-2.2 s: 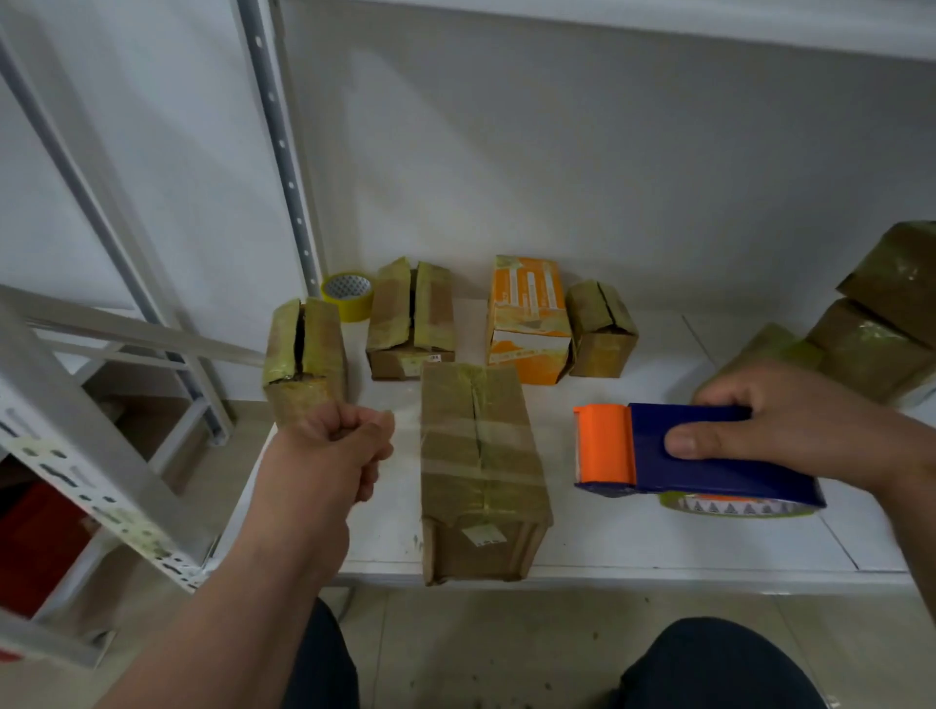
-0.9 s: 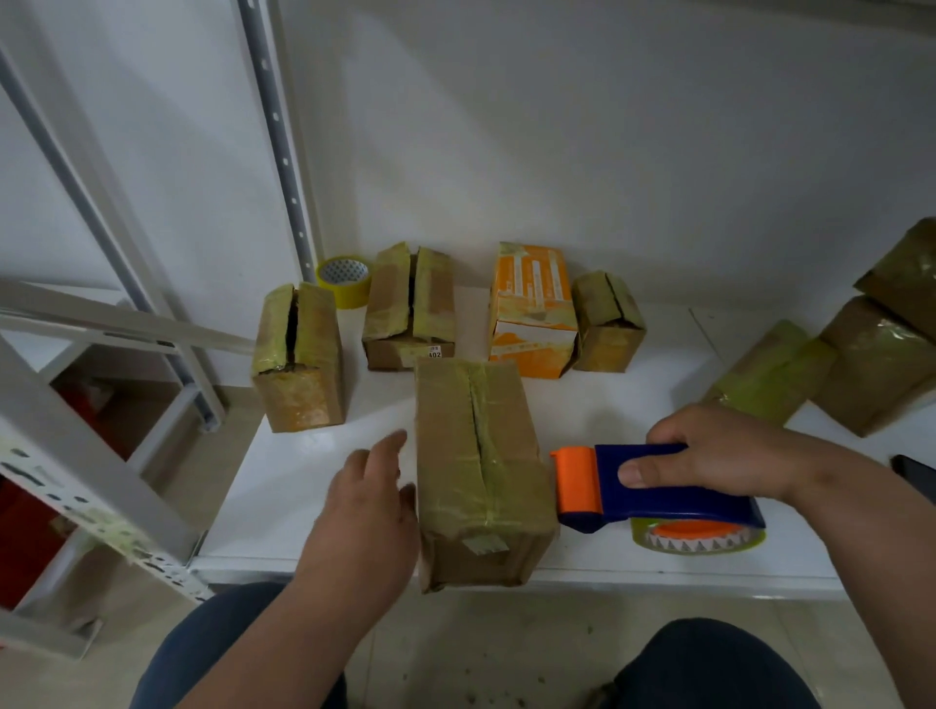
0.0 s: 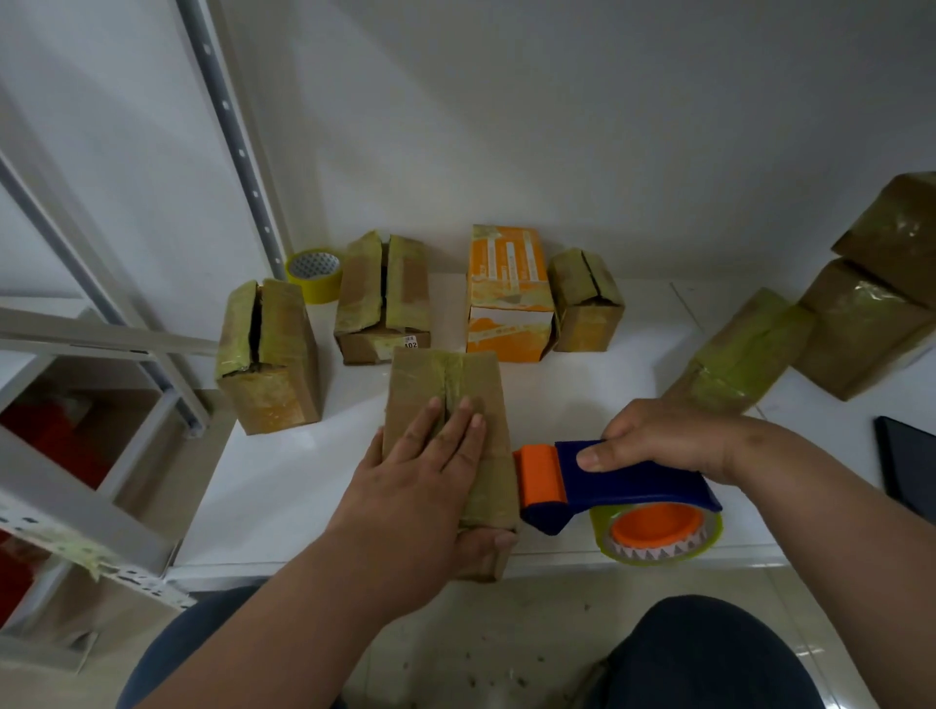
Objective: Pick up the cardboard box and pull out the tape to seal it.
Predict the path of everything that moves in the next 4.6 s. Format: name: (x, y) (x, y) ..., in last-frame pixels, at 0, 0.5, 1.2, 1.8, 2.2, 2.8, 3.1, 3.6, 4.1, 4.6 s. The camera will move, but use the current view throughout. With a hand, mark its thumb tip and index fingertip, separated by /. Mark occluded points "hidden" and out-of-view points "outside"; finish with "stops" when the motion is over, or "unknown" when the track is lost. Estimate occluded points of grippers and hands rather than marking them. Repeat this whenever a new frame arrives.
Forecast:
long brown cardboard box with shipping label: (452, 458) (452, 456) (468, 448) (462, 444) (470, 447) (449, 440) stops
blue and orange tape dispenser: (617, 487) (632, 489) (652, 424) (611, 473) (638, 472) (613, 550) (614, 560) (577, 579) (641, 561) (680, 453)
left hand: (514, 534)/(484, 407) (551, 493)/(487, 401) (386, 464)/(431, 443) (498, 481)/(438, 397) (493, 502)/(454, 379) (518, 491)/(511, 518) (488, 474)/(520, 507) (464, 497)/(478, 536) (340, 440)/(351, 450) (365, 425)/(370, 434)
right hand: (568, 457)/(605, 478) (581, 459)/(624, 486) (639, 390)/(676, 434) (584, 446)/(631, 468) (617, 455)/(656, 473) (648, 564)/(626, 550) (648, 577)/(625, 559) (589, 607)/(594, 564) (681, 599)/(647, 544) (669, 451)/(672, 448)

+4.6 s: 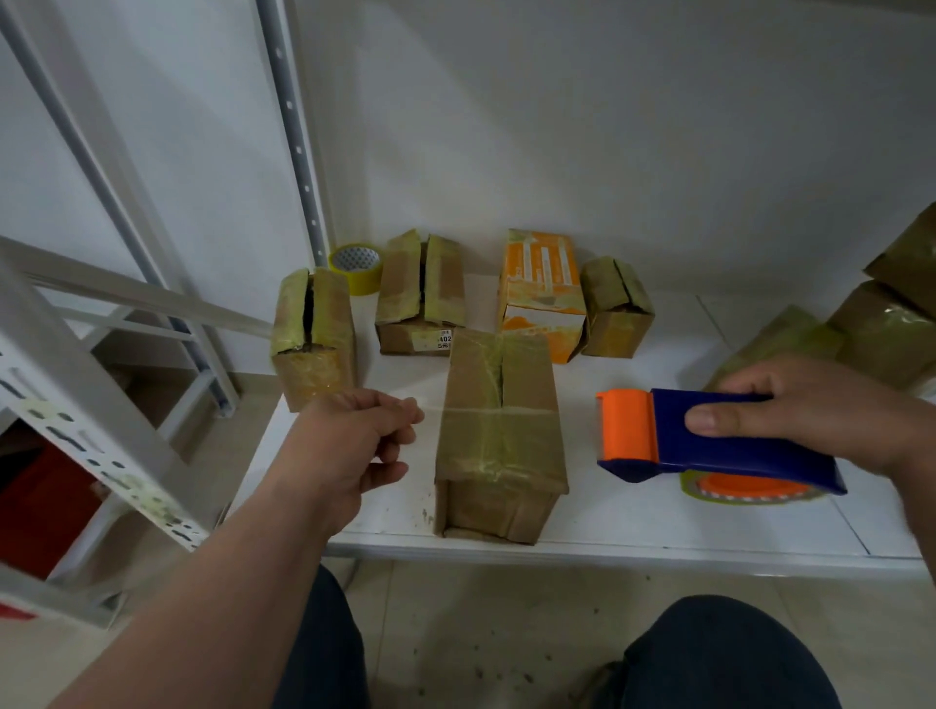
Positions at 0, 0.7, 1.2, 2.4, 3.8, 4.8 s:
long brown cardboard box with shipping label: (499, 434) (499, 434) (505, 433) (513, 430) (507, 428) (529, 468)
blue and orange tape dispenser: (717, 441) (682, 457) (665, 461) (686, 478) (657, 483) (735, 461)
left hand: (415, 404)/(419, 413) (436, 432)/(440, 444) (442, 436)/(438, 472) (570, 479)/(542, 384) (569, 478)/(541, 385) (481, 503)/(547, 447)
right hand: (713, 432)/(705, 442) (647, 437)/(673, 454) (635, 440)/(650, 452) (678, 458)/(676, 474) (608, 457)/(624, 478) (737, 431)/(731, 467)

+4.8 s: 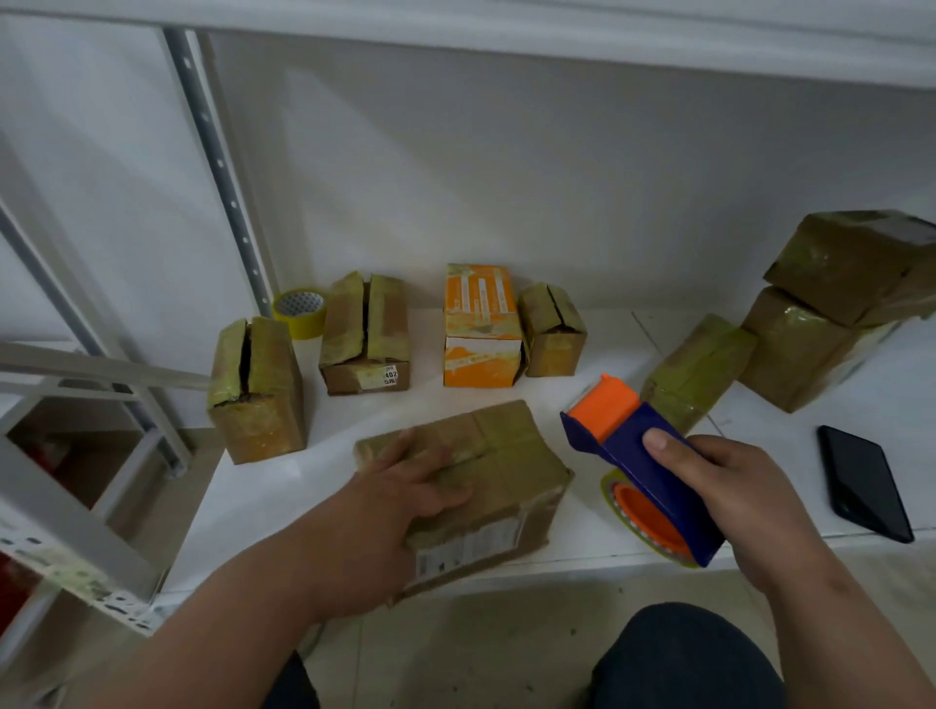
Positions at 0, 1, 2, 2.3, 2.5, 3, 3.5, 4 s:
blue and orange tape dispenser: (643, 465) (549, 531) (557, 506) (590, 432) (614, 408) (625, 396) (622, 414) (624, 421)
left hand: (418, 535)/(479, 472) (485, 466)/(472, 499) (311, 420)/(316, 446) (298, 398)/(302, 420) (296, 401)/(304, 415) (330, 432)/(332, 445) (349, 445)/(352, 464) (357, 441)/(355, 493)
right hand: (638, 438)/(646, 471) (580, 545)/(583, 546) (578, 517)/(562, 485) (602, 423)/(597, 426) (611, 392)/(625, 416) (581, 373)/(619, 396) (583, 394)/(625, 419) (580, 403)/(618, 417)

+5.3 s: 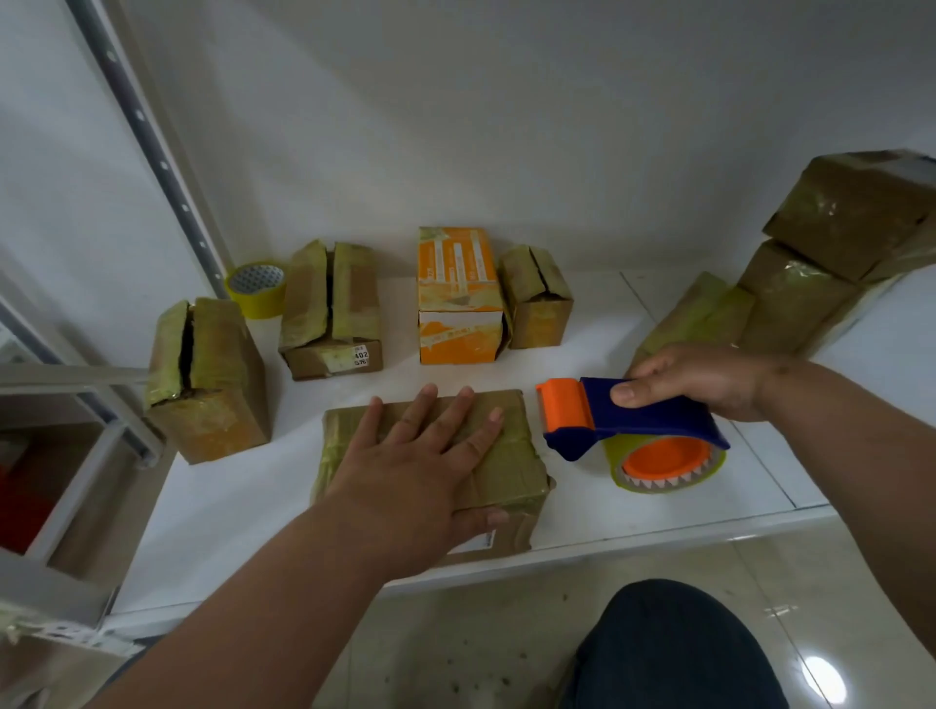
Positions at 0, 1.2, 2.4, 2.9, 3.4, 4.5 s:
blue and orange tape dispenser: (633, 424) (618, 444) (664, 442) (643, 450) (638, 431) (572, 496)
left hand: (514, 514)/(506, 402) (514, 511)/(507, 402) (452, 509)/(408, 380) (439, 510)/(431, 421) (358, 448)/(404, 445) (476, 453)/(468, 470)
right hand: (619, 412)/(615, 418) (579, 438)/(598, 440) (656, 415)/(659, 434) (646, 419)/(651, 448) (645, 402)/(647, 428) (614, 490)/(605, 499)

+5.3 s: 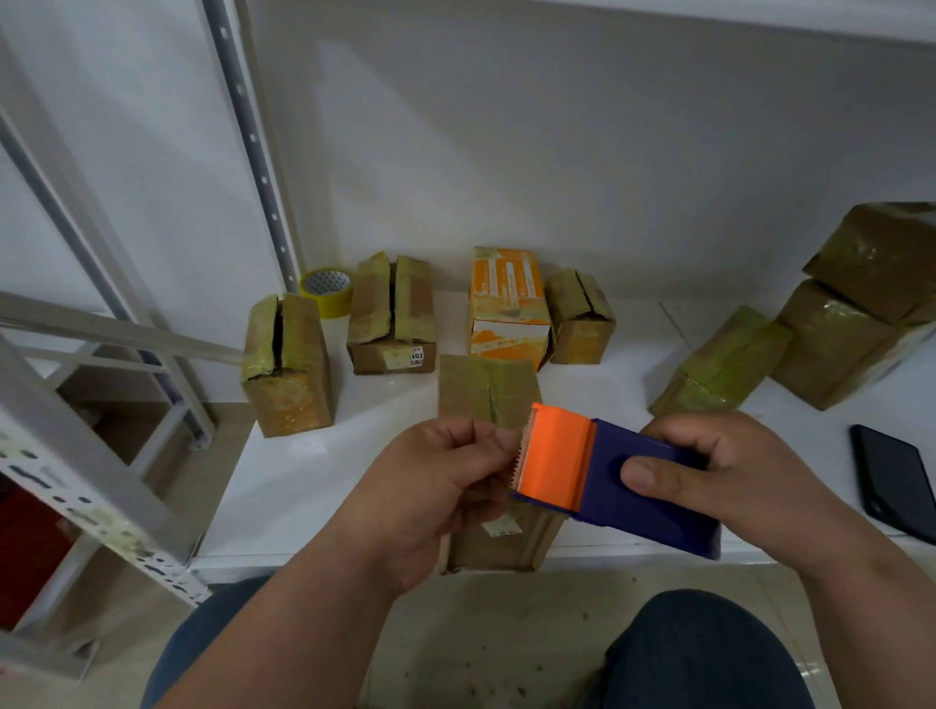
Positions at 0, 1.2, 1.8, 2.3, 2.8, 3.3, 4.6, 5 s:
blue and orange tape dispenser: (614, 479) (673, 453) (657, 463) (646, 477) (638, 487) (634, 488) (637, 485) (626, 504)
left hand: (515, 432)/(521, 453) (413, 442)/(422, 455) (424, 459)/(431, 475) (430, 480)/(447, 452) (428, 461)/(451, 443) (561, 503)/(521, 401) (556, 508)/(522, 401) (562, 514)/(518, 406)
right hand: (632, 472)/(629, 479) (642, 434)/(664, 451) (617, 443)/(652, 457) (624, 457)/(638, 470) (627, 476)/(622, 482) (623, 469)/(617, 484) (574, 461)/(622, 463) (580, 473)/(612, 481)

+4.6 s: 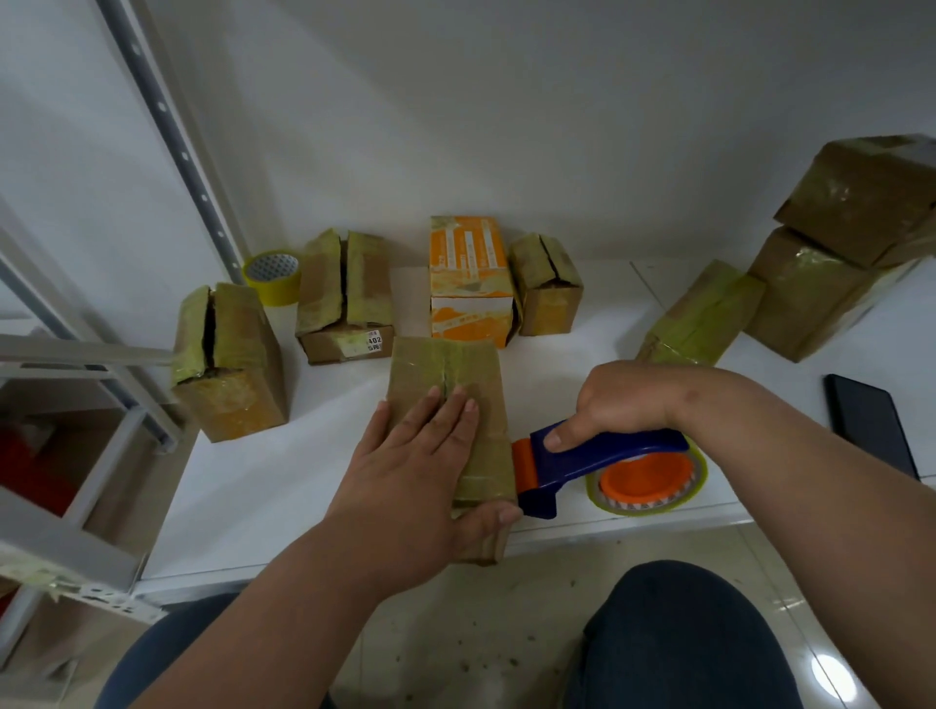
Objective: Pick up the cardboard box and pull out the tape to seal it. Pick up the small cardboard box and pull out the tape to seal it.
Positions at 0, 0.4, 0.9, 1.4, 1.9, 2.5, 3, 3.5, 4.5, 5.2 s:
long brown cardboard box with shipping label: (450, 443) (449, 445) (445, 449) (461, 423) (616, 278) (647, 228) (675, 229) stops
blue and orange tape dispenser: (605, 463) (597, 482) (574, 469) (606, 473) (784, 337) (761, 279) (729, 287) (704, 281) (577, 403) (545, 450)
small brown cardboard box: (546, 285) (546, 285) (546, 285) (546, 285) (546, 285) (546, 285) (557, 269) (560, 280) (483, 441) (429, 497)
left hand: (515, 502)/(477, 384) (520, 509)/(474, 390) (463, 441)/(405, 380) (475, 421)/(476, 419) (646, 277)/(638, 274) (652, 263)/(636, 256) (578, 307)/(584, 260) (580, 314)/(581, 283) (497, 468)/(459, 390) (424, 411)/(427, 391)
right hand: (538, 444)/(589, 441) (548, 454)/(582, 458) (556, 435)/(607, 471) (601, 433)/(636, 489) (809, 319)/(770, 370) (782, 254)/(749, 298) (746, 266)/(721, 307) (721, 258)/(707, 305) (585, 380)/(602, 417) (559, 444)/(569, 453)

